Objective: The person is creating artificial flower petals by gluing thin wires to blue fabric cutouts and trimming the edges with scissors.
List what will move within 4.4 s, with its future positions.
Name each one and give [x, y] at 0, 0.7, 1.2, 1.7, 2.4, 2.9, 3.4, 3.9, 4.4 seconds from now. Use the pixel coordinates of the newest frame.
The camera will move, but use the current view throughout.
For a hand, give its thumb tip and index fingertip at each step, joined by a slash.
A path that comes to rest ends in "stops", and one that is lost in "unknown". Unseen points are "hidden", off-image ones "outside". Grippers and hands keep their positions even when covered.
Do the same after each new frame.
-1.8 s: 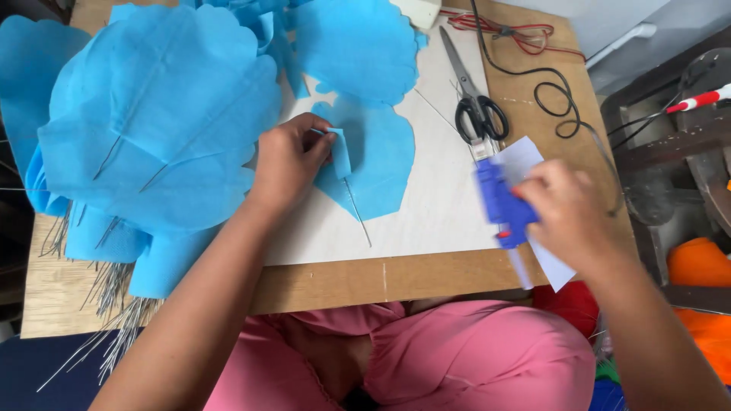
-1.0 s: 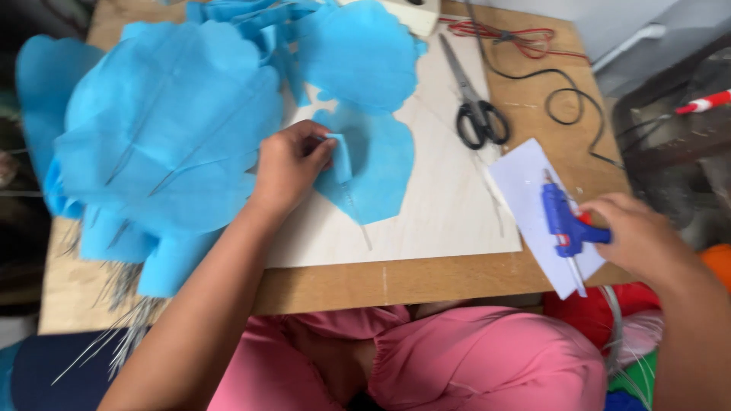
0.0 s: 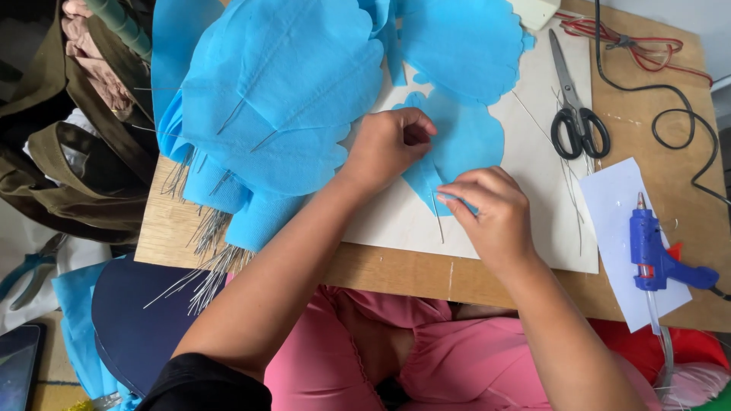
blue fabric petal with wire: [450, 148] [454, 151] [453, 151] [451, 151] [458, 146] [476, 143] [455, 159] [461, 167] [480, 173]
left hand: [425, 150]/[431, 136] [423, 160]/[433, 139] [421, 162]/[436, 142] [422, 165]/[436, 143] [430, 163]/[444, 141] [474, 212]/[466, 148] [449, 195]/[430, 128] [461, 226]/[442, 147] [474, 283]/[471, 206]
right hand: [443, 195]/[440, 189] [434, 210]/[434, 203] [455, 190]/[430, 166] [462, 201]/[433, 166] [452, 206]/[433, 176] [579, 295]/[591, 269] [492, 285]/[499, 253] [461, 279]/[485, 223] [716, 291]/outside

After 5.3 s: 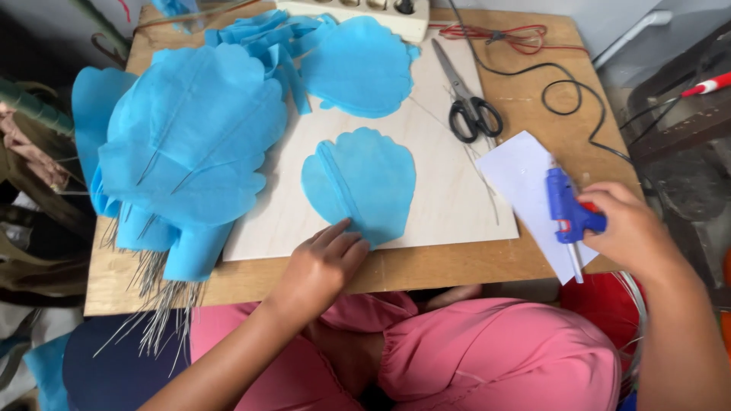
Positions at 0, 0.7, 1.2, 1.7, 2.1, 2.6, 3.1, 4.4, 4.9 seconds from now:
blue hot glue gun: [568, 209] [607, 194] [438, 241] [419, 243] [424, 241] [431, 240] [436, 238] [437, 247] [443, 248]
blue fabric petal with wire: [360, 186] [353, 184] [346, 188] [340, 193] stops
left hand: [356, 258]/[360, 243] [350, 241]/[355, 234] [337, 226]/[341, 216] [336, 230]/[340, 222] stops
right hand: [586, 233]/[581, 201] [600, 237]/[595, 188] [454, 265]/[434, 250] [426, 260]/[418, 256] [431, 259]/[426, 252] [439, 257]/[438, 252] [442, 254]/[444, 251] [440, 264]/[444, 258] [447, 266]/[448, 257]

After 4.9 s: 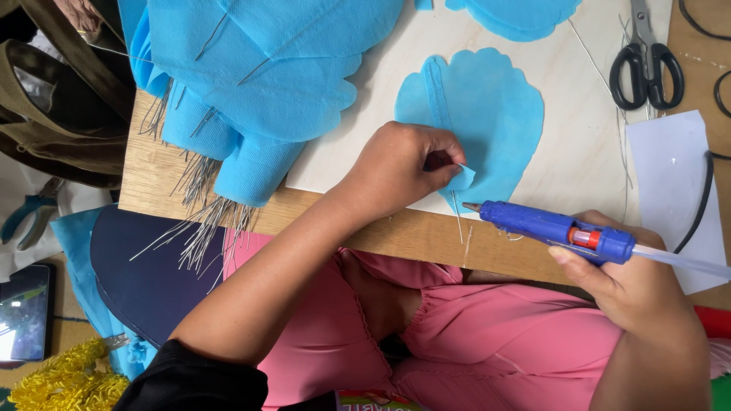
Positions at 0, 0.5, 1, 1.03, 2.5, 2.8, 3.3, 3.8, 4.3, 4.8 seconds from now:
blue hot glue gun: [557, 229] [550, 232] [555, 236] [554, 236] [548, 240] [537, 283] [704, 251] [697, 259] [703, 250] [703, 250]
blue fabric petal with wire: [471, 123] [472, 124] [471, 126] [471, 126] [472, 125] [473, 127] [486, 128] [490, 134] [489, 124] [474, 118]
right hand: [558, 256]/[563, 244] [551, 256]/[555, 244] [556, 261]/[565, 249] [555, 262]/[563, 249] [549, 264]/[560, 245] [550, 300]/[554, 258] [714, 284]/[722, 254] [698, 300]/[719, 263] [500, 203]/[505, 175] [466, 205]/[465, 203]

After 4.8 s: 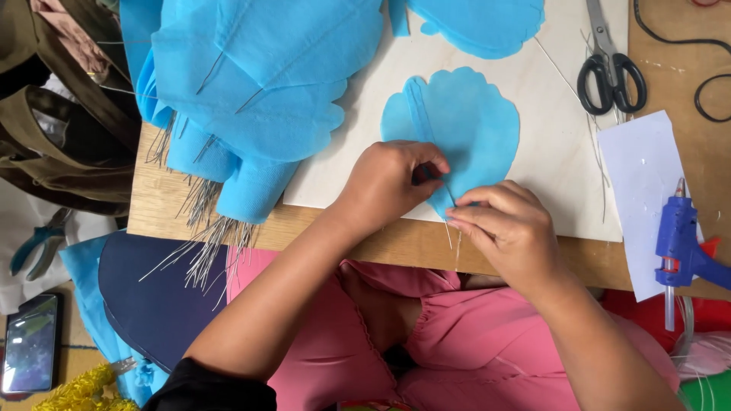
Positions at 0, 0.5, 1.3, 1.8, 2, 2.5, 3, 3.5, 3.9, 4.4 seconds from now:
left hand: [432, 187]/[440, 173] [433, 195]/[443, 177] [426, 188]/[438, 187] [428, 203]/[440, 196] [428, 208]/[442, 202] [414, 180]/[434, 162] [409, 177]/[433, 154] [407, 174]/[432, 151] [409, 172]/[432, 151] [410, 167]/[432, 150]
right hand: [452, 218]/[451, 216] [452, 225]/[452, 216] [464, 220]/[444, 192] [464, 231]/[449, 202] [470, 229]/[455, 200] [468, 230]/[449, 199] [472, 220]/[452, 187] [482, 206]/[453, 177] [465, 167]/[440, 134] [460, 109]/[428, 75]

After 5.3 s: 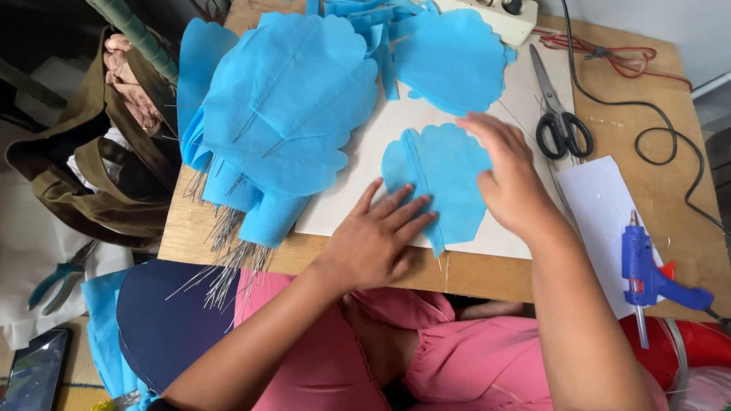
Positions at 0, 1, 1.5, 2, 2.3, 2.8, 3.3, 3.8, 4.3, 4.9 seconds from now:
blue fabric petal with wire: [437, 184] [516, 310] [500, 273] [494, 264] [492, 264] [494, 266] [491, 268] [486, 271] [478, 270] [477, 270]
left hand: [412, 248]/[432, 209] [516, 293]/[518, 283] [496, 253]/[499, 243] [493, 262]/[496, 240] [495, 260]/[501, 244] [492, 259]/[497, 245] [489, 262]/[495, 244] [476, 258]/[463, 241] [444, 210]/[432, 246] [468, 239]/[476, 234]
right hand: [493, 171]/[455, 122] [554, 289]/[558, 267] [554, 248]/[543, 220] [507, 260]/[512, 249] [506, 259]/[512, 252] [503, 259]/[507, 254] [503, 258]/[508, 255] [505, 259]/[513, 254] [508, 261]/[516, 259] [505, 262]/[511, 260]

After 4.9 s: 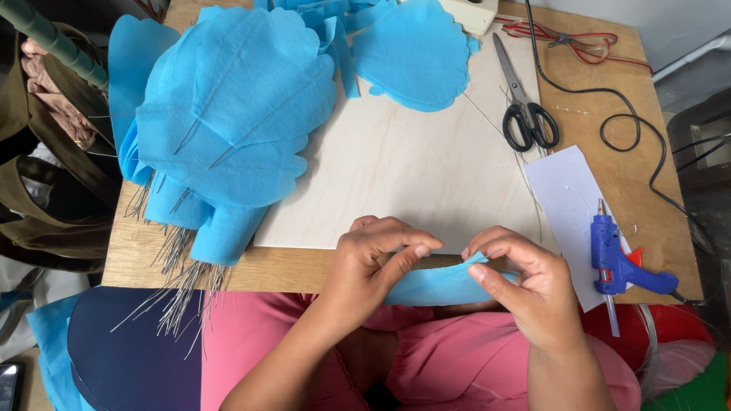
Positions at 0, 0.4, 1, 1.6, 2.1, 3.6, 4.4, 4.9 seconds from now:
blue fabric petal with wire: [443, 284] [444, 285] [441, 286] [440, 287] [446, 288] [436, 294] [445, 276] [419, 258]
left hand: [430, 255]/[438, 249] [435, 270]/[431, 262] [417, 251]/[420, 267] [438, 276]/[425, 269] [448, 297]/[435, 276] [445, 280]/[436, 267] [436, 258]/[432, 260] [413, 233]/[418, 235]
right hand: [473, 274]/[478, 271] [470, 274]/[474, 269] [467, 275]/[468, 270] [465, 276]/[467, 271] [456, 281]/[456, 276] [469, 275]/[481, 255] [514, 188]/[506, 183] [523, 134]/[542, 120]

